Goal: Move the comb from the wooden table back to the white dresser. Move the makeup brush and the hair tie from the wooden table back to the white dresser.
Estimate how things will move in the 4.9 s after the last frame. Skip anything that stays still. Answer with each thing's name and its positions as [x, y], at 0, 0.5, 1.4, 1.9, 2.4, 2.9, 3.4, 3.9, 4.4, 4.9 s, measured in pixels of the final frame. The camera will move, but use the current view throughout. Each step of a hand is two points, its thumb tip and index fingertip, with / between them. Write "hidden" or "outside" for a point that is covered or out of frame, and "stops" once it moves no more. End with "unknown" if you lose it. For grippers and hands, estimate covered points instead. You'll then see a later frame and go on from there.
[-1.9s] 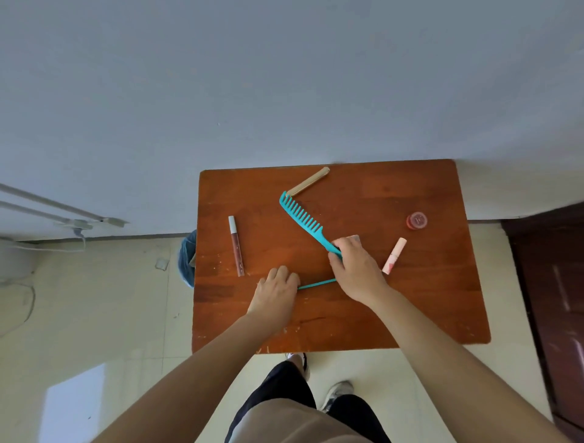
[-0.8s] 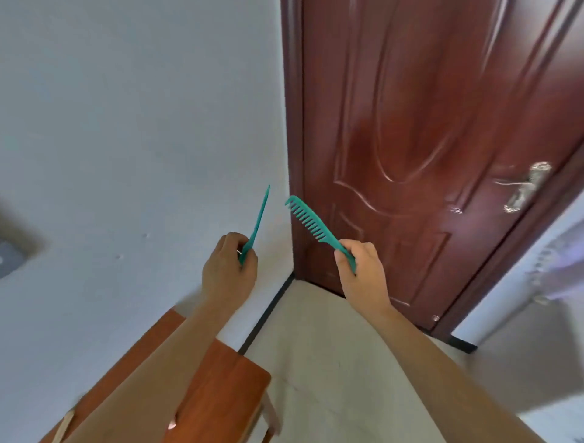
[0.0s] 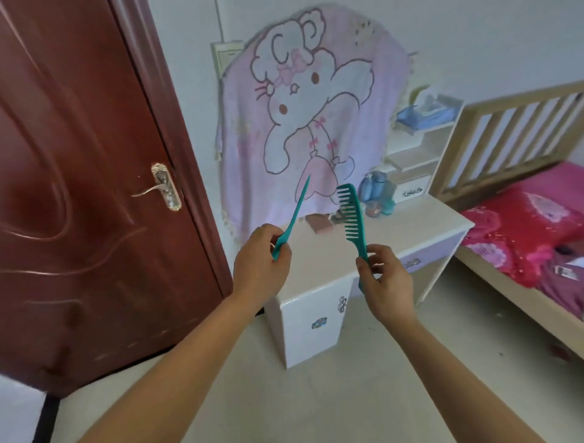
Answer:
teal wide-tooth comb: [357, 233] [411, 204] [375, 199] [356, 236] [351, 235] [357, 227] stops
teal rat-tail comb: [287, 233] [379, 182] [363, 208] [345, 230] [341, 230] stops
left hand: [284, 245]/[284, 240] [379, 190]/[377, 187] [361, 211]/[360, 209] [341, 241]/[341, 234] [335, 235]/[331, 229] [320, 196]/[304, 195] [352, 283]/[324, 297] unknown
right hand: [361, 259]/[364, 249] [421, 209]/[425, 203] [393, 192]/[392, 189] [373, 219]/[362, 218] [363, 221]/[357, 220] [336, 187]/[325, 180] [307, 247]/[282, 236] outside unknown

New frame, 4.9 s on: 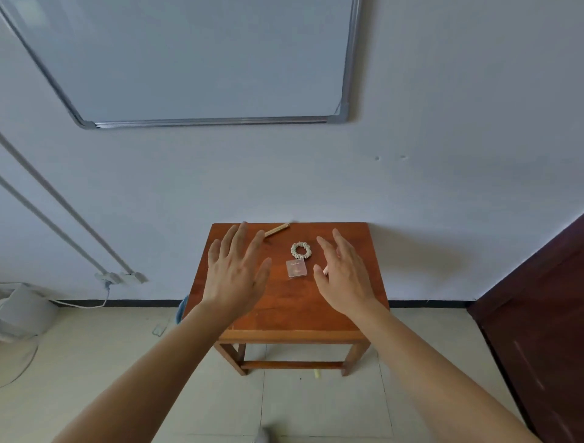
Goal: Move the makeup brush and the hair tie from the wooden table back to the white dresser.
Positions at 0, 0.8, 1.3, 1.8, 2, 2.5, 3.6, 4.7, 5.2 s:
gold makeup brush: [276, 230] [276, 230] [281, 232] [340, 198] [440, 210] hidden hidden hidden hidden
white scrunchie hair tie: [301, 250] [298, 248] [298, 252] [383, 239] [502, 288] hidden hidden hidden hidden
left hand: [268, 255]/[259, 229] [276, 235]/[281, 223] [271, 245]/[281, 233] [318, 210]/[333, 204] [405, 220]/[425, 218] unknown
right hand: [317, 264]/[321, 237] [289, 254]/[295, 246] [293, 251]/[298, 252] [378, 238]/[380, 240] [499, 295]/[499, 302] unknown

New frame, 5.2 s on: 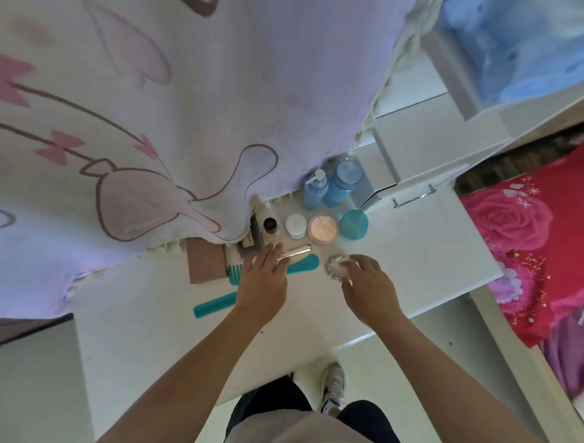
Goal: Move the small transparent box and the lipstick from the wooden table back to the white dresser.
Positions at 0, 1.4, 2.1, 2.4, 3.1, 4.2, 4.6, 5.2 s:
small transparent square box: outside outside outside outside outside hidden outside [151, 355]
pink lipstick tube: outside outside outside outside outside outside outside [280, 408]

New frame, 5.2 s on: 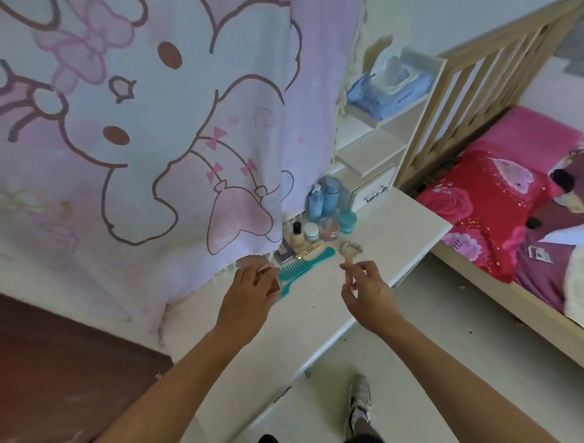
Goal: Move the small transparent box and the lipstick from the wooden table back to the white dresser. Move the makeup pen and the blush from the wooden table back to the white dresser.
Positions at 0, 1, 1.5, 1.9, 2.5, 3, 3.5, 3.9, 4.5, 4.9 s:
small transparent square box: [266, 278] [305, 279] [318, 279] stops
pink lipstick tube: [349, 269] [359, 220] stops
left hand: [274, 297]/[272, 276] [322, 286]/[325, 274] [294, 274]/[285, 267] outside unknown
right hand: [347, 285]/[345, 264] [362, 234]/[358, 225] [317, 236]/[313, 231] [94, 440]/[68, 408] unknown

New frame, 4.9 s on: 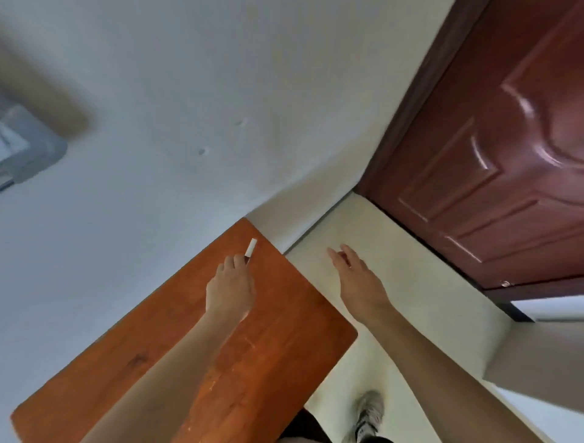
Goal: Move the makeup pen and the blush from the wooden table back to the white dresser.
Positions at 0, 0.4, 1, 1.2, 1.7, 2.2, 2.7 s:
red makeup pen with white cap: [248, 255] [576, 233] outside outside outside outside outside
small round pink blush pot: [342, 256] outside outside outside outside outside outside
left hand: [246, 272]/[241, 266] [564, 251]/[565, 237] outside outside outside outside outside
right hand: [347, 282]/[331, 247] outside outside outside outside outside outside

